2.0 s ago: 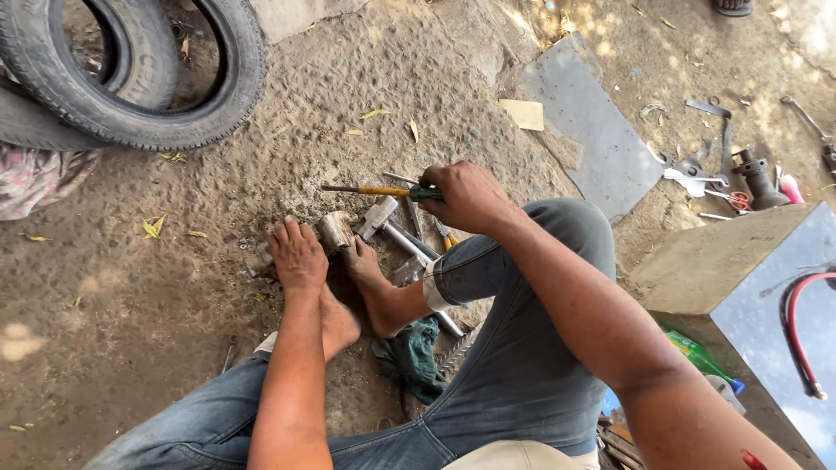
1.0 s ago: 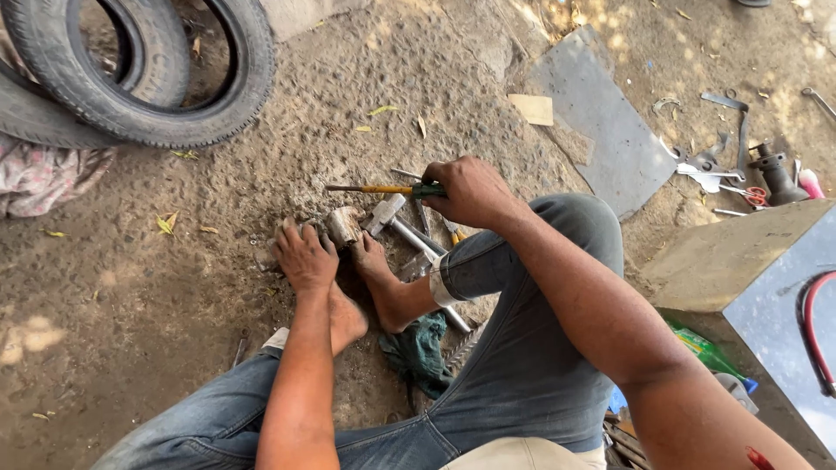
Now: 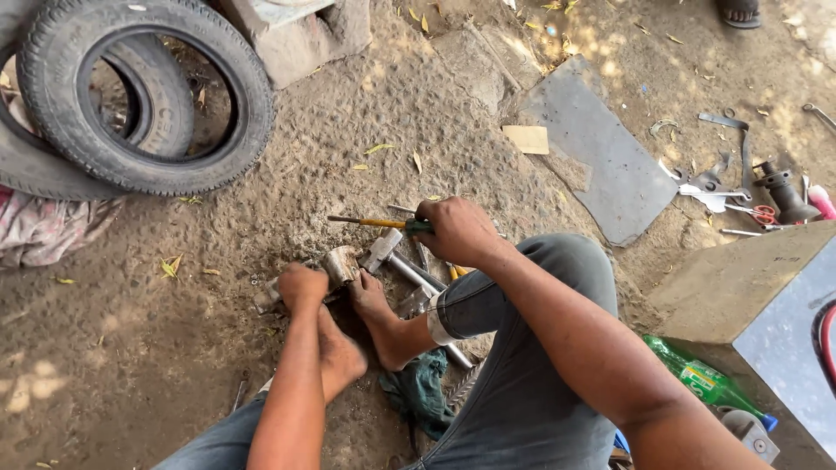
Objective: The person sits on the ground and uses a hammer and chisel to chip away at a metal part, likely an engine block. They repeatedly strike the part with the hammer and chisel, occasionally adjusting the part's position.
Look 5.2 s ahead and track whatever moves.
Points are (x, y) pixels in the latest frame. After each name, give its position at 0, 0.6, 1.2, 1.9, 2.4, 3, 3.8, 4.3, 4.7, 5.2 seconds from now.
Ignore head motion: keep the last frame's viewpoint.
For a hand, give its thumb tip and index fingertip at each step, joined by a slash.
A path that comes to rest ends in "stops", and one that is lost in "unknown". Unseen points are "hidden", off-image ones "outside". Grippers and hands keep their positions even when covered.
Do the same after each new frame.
screwdriver with green handle and yellow shaft: (387, 223) (383, 224) (379, 224) (394, 227) (385, 229) (378, 233) (396, 222) (407, 216) (393, 226) (393, 227)
gray metal engine part: (317, 275) (318, 263) (306, 275) (309, 272) (310, 268) (302, 266) (306, 265) (299, 267) (306, 269) (311, 265)
left hand: (314, 276)/(307, 278) (314, 259)/(305, 272) (297, 271)/(315, 287) (287, 255)/(292, 267) (325, 277)/(323, 280) (315, 270)/(307, 268) (323, 271)/(320, 274) (317, 273)/(311, 280) (314, 271)/(318, 282) (314, 275)/(315, 274)
right hand: (415, 238)/(425, 229) (431, 228)/(437, 219) (417, 232)/(417, 216) (420, 235)/(420, 219) (398, 240)/(402, 225) (386, 246)/(392, 238) (396, 245)/(400, 239) (405, 228)/(411, 215) (417, 240)/(427, 230) (409, 242)/(419, 229)

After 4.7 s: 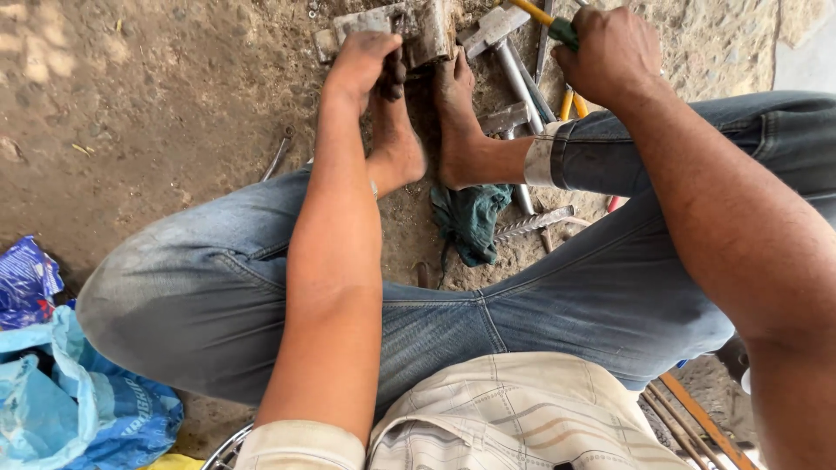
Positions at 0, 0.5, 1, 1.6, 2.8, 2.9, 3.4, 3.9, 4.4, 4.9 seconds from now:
screwdriver with green handle and yellow shaft: (536, 12) (538, 13) (490, 55) hidden hidden (499, 56) outside (476, 50) (489, 26) (489, 26)
gray metal engine part: (395, 31) (399, 29) (393, 31) (397, 71) (399, 56) (414, 15) (398, 32) (412, 42) (406, 51) (401, 44)
left hand: (404, 38)/(404, 57) (400, 45)/(399, 44) (397, 42)/(405, 55) (409, 73)/(386, 64) (399, 46)/(400, 62) (401, 46)/(403, 62) (401, 44)/(403, 59) (405, 54)/(397, 70) (415, 54)/(409, 73) (406, 50)/(399, 73)
right hand: (560, 49)/(580, 39) (550, 48)/(572, 33) (534, 70)/(550, 55) (520, 85)/(531, 82) (524, 85)/(532, 79) (533, 80)/(543, 65) (527, 62)/(545, 49) (525, 87)/(541, 81) (568, 54)/(587, 59) (597, 79)/(614, 66)

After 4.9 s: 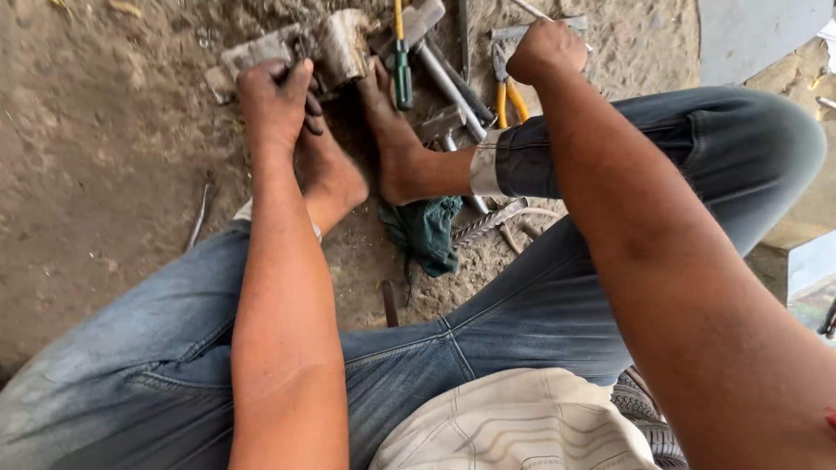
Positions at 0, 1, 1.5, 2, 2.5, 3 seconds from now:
yellow-handled pliers: (506, 86) (357, 64) (330, 104) (343, 82) (338, 142) (376, 120)
gray metal engine part: (300, 57) (299, 44) (300, 49) (297, 50) (325, 64) (364, 51)
left hand: (308, 64)/(306, 89) (291, 41)/(310, 72) (296, 41)/(310, 71) (257, 28)/(299, 70) (252, 46)/(272, 50) (295, 22)/(277, 13)
right hand: (521, 63)/(536, 47) (371, 88)/(391, 79) (344, 116)/(346, 121) (351, 106)/(365, 95) (345, 136)/(353, 156) (373, 140)/(394, 140)

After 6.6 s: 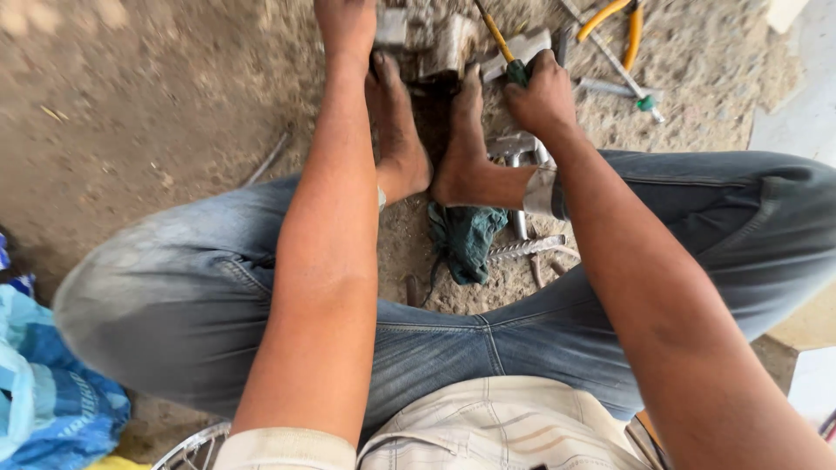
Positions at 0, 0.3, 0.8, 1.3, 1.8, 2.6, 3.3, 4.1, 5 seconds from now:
screwdriver with green handle and yellow shaft: (502, 46) (484, 84) (465, 115) (472, 102) (468, 123) (476, 118) (459, 110) (459, 110) (468, 108)
gray metal engine part: (414, 39) (417, 46) (432, 41) (441, 41) (434, 46) (433, 39) stops
left hand: outside outside (429, 84)/outside (432, 70)/outside (416, 74)/outside (424, 75)/outside stops
right hand: (510, 81)/(535, 58) (513, 111)/(510, 98) (481, 167)/(477, 133) (492, 155)/(489, 127) (494, 172)/(487, 141) (486, 157)/(484, 124) (465, 147)/(470, 121) (463, 153)/(467, 119) (480, 154)/(480, 129)

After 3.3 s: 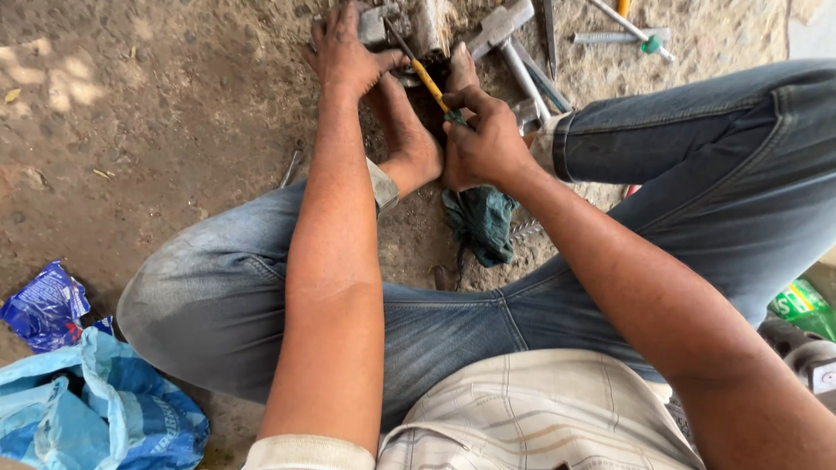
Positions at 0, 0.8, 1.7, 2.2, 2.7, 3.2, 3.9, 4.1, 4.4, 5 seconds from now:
screwdriver with green handle and yellow shaft: (432, 86) (432, 86) (440, 81) (443, 94) (448, 96) (447, 82) (434, 94) (431, 102) (432, 96) (437, 88)
left hand: (400, 60)/outside (404, 57)/outside (399, 61)/outside (403, 65)/outside (402, 71)/outside (399, 60)/(346, 12) (407, 53)/outside (412, 49)/outside stops
right hand: (447, 121)/(447, 94) (446, 127)/(442, 92) (464, 124)/(459, 99) (466, 125)/(461, 107) (476, 138)/(472, 115) (472, 113)/(469, 102) (452, 134)/(455, 115) (442, 134)/(444, 118) (444, 127)/(443, 112) (453, 117)/(454, 103)

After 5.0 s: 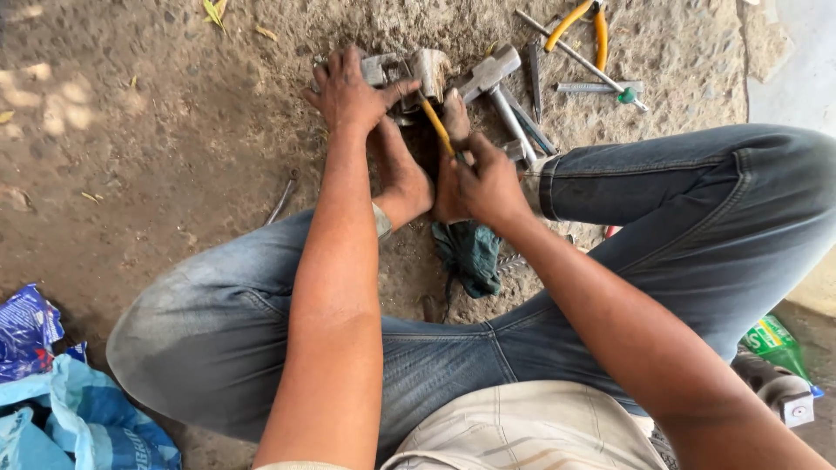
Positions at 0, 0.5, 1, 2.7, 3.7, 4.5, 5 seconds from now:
screwdriver with green handle and yellow shaft: (439, 128) (439, 130) (456, 110) hidden (429, 88) (439, 92) (443, 86)
gray metal engine part: (396, 74) (393, 68) (408, 74) (389, 108) stops
left hand: (413, 88)/(350, 42) (383, 56)/(362, 48) (404, 88)/(361, 55) (317, 114)/(291, 114) (311, 111)/(280, 110) unknown
right hand: (453, 155)/(454, 143) (457, 159)/(458, 139) (464, 154)/(471, 123) (485, 67)/(489, 74) (471, 72)/(477, 83) (459, 85)/(466, 88) (485, 90)/(495, 83)

